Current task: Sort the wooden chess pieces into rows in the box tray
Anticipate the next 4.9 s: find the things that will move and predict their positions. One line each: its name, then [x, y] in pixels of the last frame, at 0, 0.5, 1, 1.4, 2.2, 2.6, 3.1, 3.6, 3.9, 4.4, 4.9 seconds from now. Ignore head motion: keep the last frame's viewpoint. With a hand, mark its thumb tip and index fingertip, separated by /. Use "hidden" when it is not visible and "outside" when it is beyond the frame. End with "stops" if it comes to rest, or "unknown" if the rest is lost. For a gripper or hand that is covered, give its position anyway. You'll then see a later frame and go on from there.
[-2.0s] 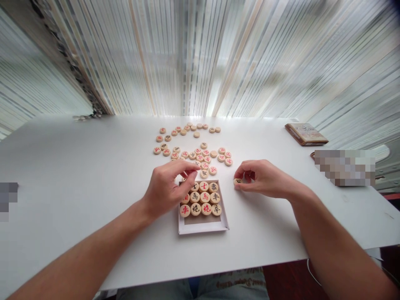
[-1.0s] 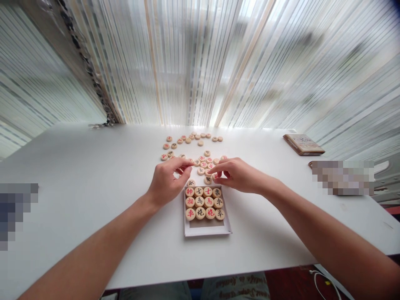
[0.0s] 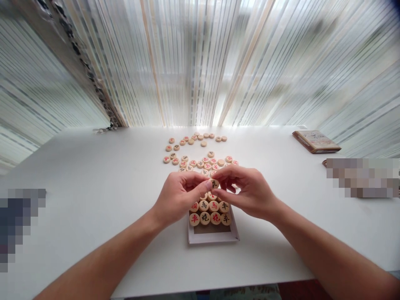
wooden chess piece with black 卒: [214, 184] [217, 186] [218, 189] [216, 185] [217, 183] [219, 185] [218, 185] [218, 186] [221, 187] stops
left hand: [214, 185]/[219, 186] [216, 188]/[220, 185] [217, 190]/[222, 186] [217, 186]/[221, 183] [225, 196]/[220, 175] [221, 195]/[221, 179] [221, 197]/[225, 189] [223, 197]/[220, 181] [218, 192]/[222, 181] [224, 200]/[226, 190] [222, 200]/[226, 190]
right hand: [212, 192]/[213, 185] [219, 189]/[216, 181] [218, 191]/[220, 185] [220, 187]/[216, 179] [217, 193]/[216, 174] [215, 198]/[215, 180] [217, 198]/[221, 188] [220, 188]/[216, 181] [218, 201]/[220, 185] [217, 197]/[225, 189] [219, 198]/[222, 189]

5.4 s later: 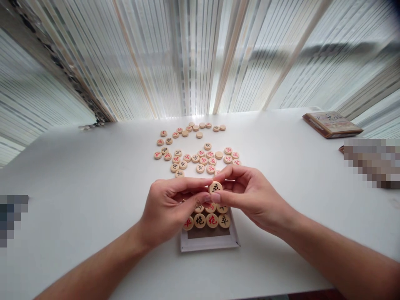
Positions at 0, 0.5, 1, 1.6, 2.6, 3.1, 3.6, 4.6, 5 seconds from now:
wooden chess piece with black 卒: [216, 189] [214, 188] [211, 183] [209, 182] [208, 180] [209, 182] [211, 181] [210, 186] [214, 192]
left hand: [213, 197]/[217, 184] [215, 200]/[218, 187] [208, 192]/[210, 181] [211, 191]/[210, 174] [209, 181]/[215, 176] [214, 184]/[214, 182] [213, 193]/[214, 177] [213, 195]/[214, 181] [213, 200]/[217, 187]
right hand: [211, 210]/[215, 185] [210, 202]/[214, 186] [213, 191]/[213, 182] [210, 192]/[209, 175] [210, 194]/[209, 178] [208, 194]/[207, 181] [209, 191]/[209, 172] [211, 191]/[202, 196] [208, 198]/[201, 202]

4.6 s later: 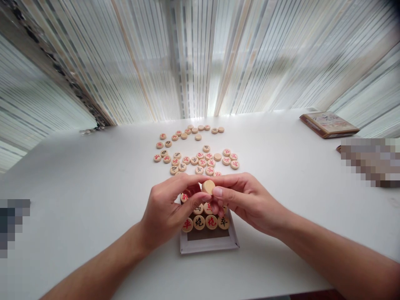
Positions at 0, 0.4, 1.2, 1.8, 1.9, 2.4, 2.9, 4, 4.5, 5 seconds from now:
wooden chess piece with black 卒: [209, 187] [212, 194] [211, 194] [206, 185] [207, 187] [208, 190] [209, 195] [224, 224] stops
left hand: [211, 197]/[212, 183] [212, 202]/[215, 189] [212, 201]/[214, 189] [201, 189]/[208, 184] [201, 190]/[208, 188] [203, 192]/[207, 193] [205, 198]/[209, 200] [197, 188]/[205, 190] [198, 189]/[206, 191] [195, 186]/[204, 188]
right hand: [209, 193]/[201, 198] [206, 200]/[199, 204] [210, 203]/[206, 210] [208, 190]/[198, 182] [206, 195]/[198, 183] [206, 201]/[199, 186] [207, 199]/[204, 192] [230, 227]/[223, 226] [228, 226]/[223, 228] [234, 194]/[233, 197]

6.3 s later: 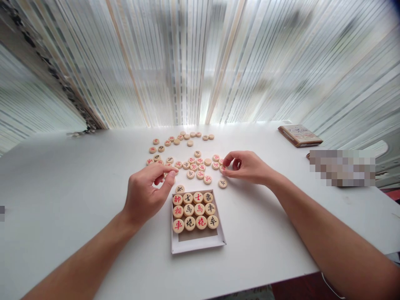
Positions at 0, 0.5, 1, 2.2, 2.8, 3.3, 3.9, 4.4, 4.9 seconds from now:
wooden chess piece with red 兵: [216, 165] [215, 166] [214, 169] [197, 191] [198, 190] [197, 187] [199, 188] [203, 193] [201, 189]
left hand: [173, 172]/[176, 176] [174, 173]/[177, 177] [181, 178]/[186, 180] [202, 199]/[200, 191] [202, 196]/[201, 190] [203, 191]/[200, 181] [206, 196]/[202, 184] [203, 200]/[209, 192] [201, 197]/[204, 184]
right hand: [223, 171]/[225, 169] [215, 171]/[216, 165] [213, 173]/[214, 169] [199, 197]/[196, 188] [201, 195]/[198, 187] [202, 189]/[198, 178] [200, 203]/[196, 181] [201, 206]/[203, 195] [203, 192]/[196, 183]

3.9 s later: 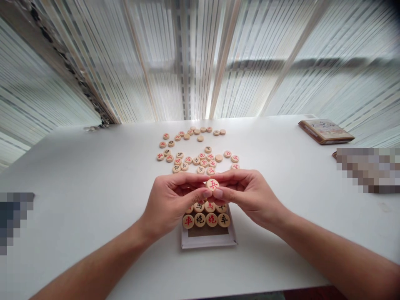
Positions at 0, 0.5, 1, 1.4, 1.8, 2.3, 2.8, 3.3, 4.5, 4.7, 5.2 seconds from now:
wooden chess piece with red 兵: [212, 185] [216, 190] [214, 186] [216, 188] [218, 190] [213, 193] [213, 186] stops
left hand: [218, 193]/[214, 181] [214, 197]/[221, 189] [213, 193]/[216, 180] [211, 194]/[219, 182] [214, 201]/[224, 187] [213, 202]/[219, 196] [210, 192]/[214, 182] [212, 194]/[211, 180] [212, 190]/[214, 179] [212, 190]/[215, 182] [214, 199]/[217, 178]
right hand: [212, 200]/[207, 177] [213, 204]/[215, 191] [215, 189]/[207, 179] [211, 207]/[211, 186] [211, 207]/[220, 192] [212, 204]/[214, 194] [213, 198]/[208, 175] [214, 195]/[208, 172] [211, 197]/[208, 181] [210, 196]/[207, 186] [214, 192]/[209, 200]

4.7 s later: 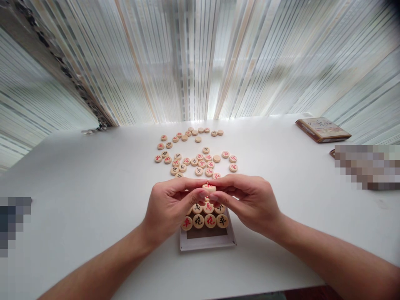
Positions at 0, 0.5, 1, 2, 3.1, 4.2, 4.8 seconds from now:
wooden chess piece with red 兵: [209, 188] [210, 188] [211, 191] [213, 196] [210, 189] [210, 194] [209, 197]
left hand: [209, 191]/[213, 183] [212, 200]/[214, 179] [213, 203]/[226, 191] [213, 201]/[224, 187] [210, 192]/[214, 185] [205, 194]/[209, 195] [207, 192]/[207, 189]
right hand: [207, 198]/[204, 188] [211, 193]/[206, 201] [206, 203]/[219, 204] [209, 200]/[218, 204] [210, 203]/[210, 191] [206, 208]/[204, 190] [206, 204]/[208, 195]

